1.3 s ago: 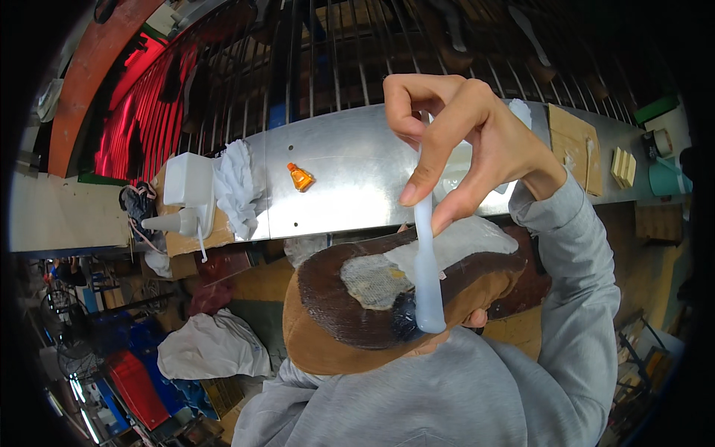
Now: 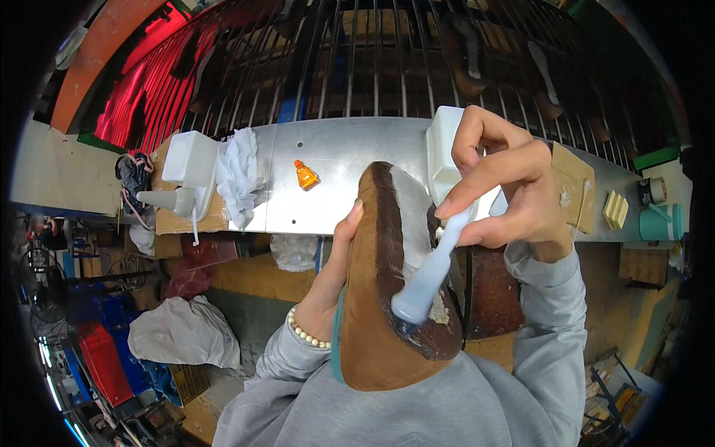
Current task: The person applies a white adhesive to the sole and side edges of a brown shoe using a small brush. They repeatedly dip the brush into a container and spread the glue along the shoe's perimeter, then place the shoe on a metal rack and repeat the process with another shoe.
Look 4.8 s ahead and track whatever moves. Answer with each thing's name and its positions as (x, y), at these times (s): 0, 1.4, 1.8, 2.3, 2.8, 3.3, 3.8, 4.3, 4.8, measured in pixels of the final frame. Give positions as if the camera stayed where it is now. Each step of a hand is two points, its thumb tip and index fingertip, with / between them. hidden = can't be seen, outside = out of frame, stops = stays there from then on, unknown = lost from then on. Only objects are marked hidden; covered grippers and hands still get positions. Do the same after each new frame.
brown suede shoe on teal last: (393, 285) (396, 299) (373, 284) (169, 118) (303, 177) (357, 156) (400, 180) (403, 181) (372, 171)
small white glue brush with dark bristles: (433, 266) (416, 273) (456, 223) (480, 207) (512, 202) (472, 178) (531, 109) (523, 204) (507, 260)
left hand: (357, 200)/(419, 195) (338, 260)/(405, 232) (257, 253)/(327, 180) (130, 280)/(149, 103) (279, 180)/(229, 161) (395, 251)/(357, 239) (409, 267)/(417, 295) (410, 273)/(418, 293) (406, 259)/(397, 272)
right hand: (457, 267)/(443, 208) (437, 255)/(417, 207) (472, 208)/(471, 186) (491, 218)/(500, 209) (513, 210)/(517, 201) (468, 197)/(513, 143) (530, 137)/(571, 96) (516, 198)/(554, 123) (510, 256)/(530, 186)

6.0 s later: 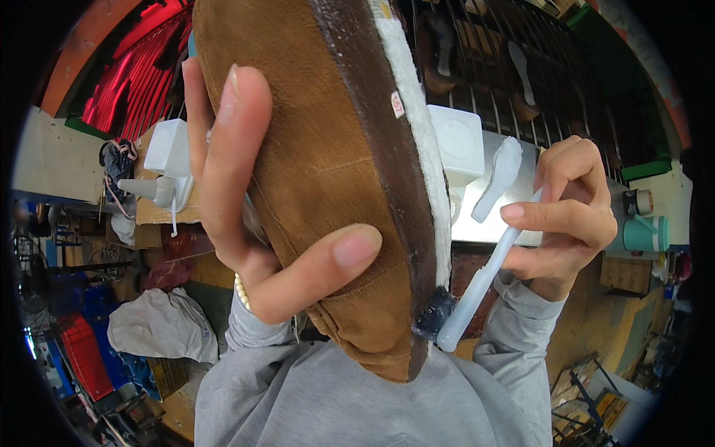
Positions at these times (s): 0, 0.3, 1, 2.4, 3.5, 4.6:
brown suede shoe on teal last: (330, 168) (326, 185) (303, 169) (338, 194) (366, 206) (364, 261)
small white glue brush with dark bristles: (483, 279) (481, 293) (471, 266) (480, 284) (457, 247) (431, 252)
left hand: (371, 211)/(334, 193) (371, 197)/(329, 176) (326, 132)/(260, 92) (340, 148)/(269, 91) (345, 159)/(306, 103) (388, 277)/(401, 204)
right hand: (480, 285)/(506, 210) (475, 302)/(507, 224) (459, 267)/(487, 216) (466, 278)/(493, 224) (462, 243)/(483, 190) (429, 253)/(436, 172)

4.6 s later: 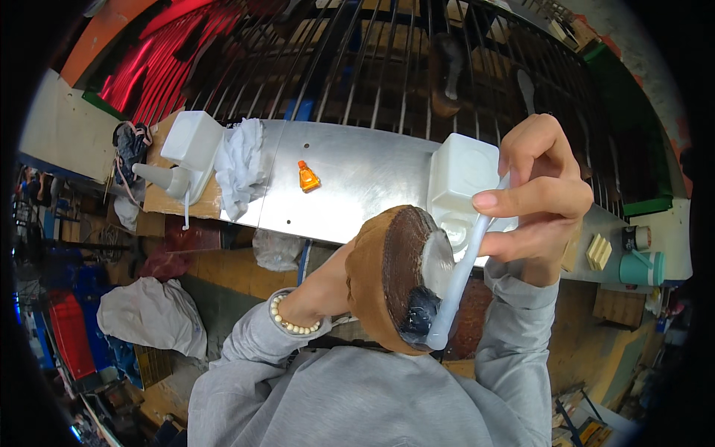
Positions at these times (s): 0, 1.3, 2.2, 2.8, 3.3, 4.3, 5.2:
brown suede shoe on teal last: (397, 277) (318, 105) (323, 58) (327, 46) stops
brown suede shoe with blue mark on sole: (447, 74) (447, 74) (447, 74) (447, 74) (427, 77) (266, 188) (390, 211)
small white glue brush with dark bristles: (460, 274) (549, 209) (548, 225) (543, 216) (558, 239) (478, 239) (460, 264)
left hand: (409, 293)/(424, 226) (266, 114)/(316, 91) (307, 60)/(324, 55) (383, 54)/(365, 50) (436, 78)/(431, 66) (167, 189)/(247, 105) (267, 238)/(355, 191)
right hand: (456, 274)/(474, 204) (534, 210)/(537, 206) (541, 229)/(544, 227) (541, 220)/(538, 221) (561, 244)/(545, 247) (480, 251)/(490, 243) (484, 244)/(499, 217)

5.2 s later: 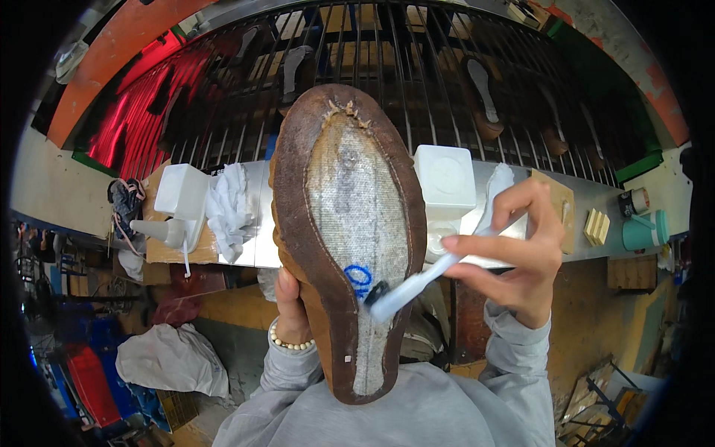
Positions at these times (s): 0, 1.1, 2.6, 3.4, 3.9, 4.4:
brown suede shoe with blue mark on sole: (350, 240) (240, 267) (377, 229) (397, 242) (402, 244) (400, 237)
small white glue brush with dark bristles: (422, 279) (465, 241) (449, 199) (491, 238) (494, 276) (506, 246)
left hand: (250, 279)/(326, 223) (169, 249)/(246, 151) (387, 361)/(381, 232) (391, 371)/(392, 244) (385, 381)/(405, 257) (382, 379)/(398, 255)
right hand: (447, 255)/(451, 229) (469, 252)/(477, 242) (452, 221)/(488, 171) (479, 234)/(513, 173) (501, 266)/(522, 200) (508, 246)/(530, 173)

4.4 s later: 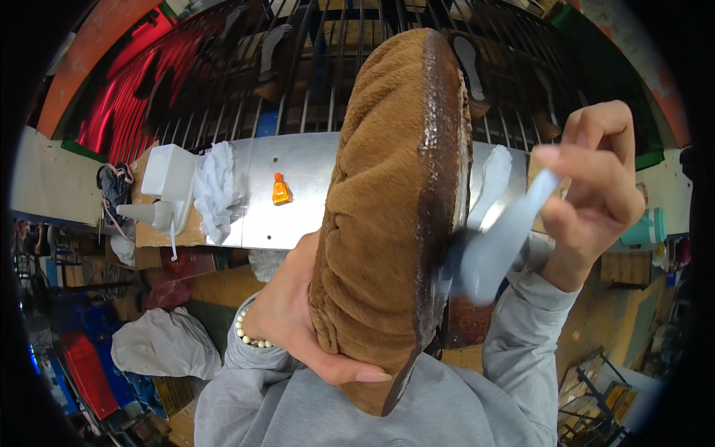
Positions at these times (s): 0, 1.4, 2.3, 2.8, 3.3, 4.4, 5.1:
brown suede shoe with blue mark on sole: (391, 218) (357, 211) (317, 212) (285, 196) (290, 207) (338, 273) (344, 282)
small white glue brush with dark bristles: (508, 232) (479, 274) (441, 237) (432, 245) (458, 288) (429, 283) (404, 279)
left hand: (371, 371)/(389, 237) (363, 361)/(354, 230) (281, 255)/(284, 184) (264, 261)/(256, 173) (216, 252)/(233, 174) (269, 202)/(322, 187) (299, 220)/(354, 209)
right hand: (511, 232)/(538, 153) (487, 271)/(507, 203) (444, 247)/(451, 210) (446, 251)/(460, 204) (458, 284)/(473, 232) (427, 273)/(427, 224) (412, 278)/(405, 213)

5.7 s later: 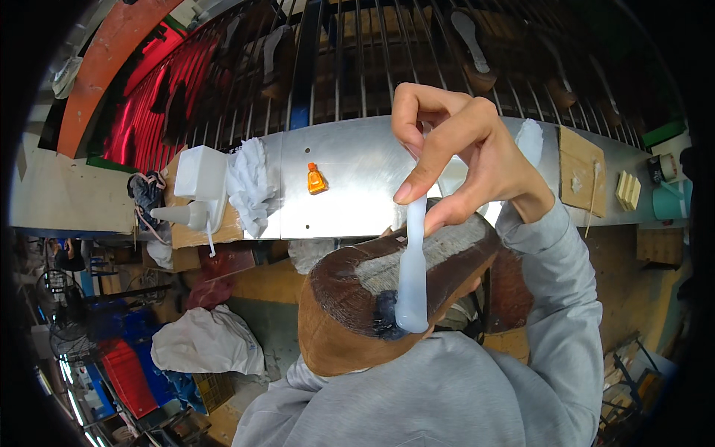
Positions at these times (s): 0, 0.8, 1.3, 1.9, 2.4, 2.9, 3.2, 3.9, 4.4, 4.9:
brown suede shoe with blue mark on sole: (385, 291) (400, 293) (265, 231) (229, 211) (333, 153) (378, 170) (399, 182) (369, 179) (364, 190) (389, 183)
small white glue brush with dark bristles: (413, 259) (415, 263) (498, 198) (493, 210) (467, 225) (497, 111) (544, 50) (520, 262) (510, 287) (525, 134)
left hand: (376, 248)/(432, 216) (398, 307)/(448, 225) (152, 315)/(131, 193) (255, 203)/(205, 122) (371, 214)/(330, 204) (429, 242)/(436, 333) (423, 307)/(340, 341) (429, 265)/(365, 266) (415, 223)/(349, 200) (436, 253)/(412, 240)
right hand: (433, 257)/(402, 199) (440, 252)/(418, 201) (512, 204)/(519, 190) (511, 214)/(517, 207) (466, 236)/(501, 180) (506, 142)/(541, 91) (549, 94)/(564, 60) (505, 255)/(529, 189) (503, 284)/(518, 227) (532, 148)/(544, 97)

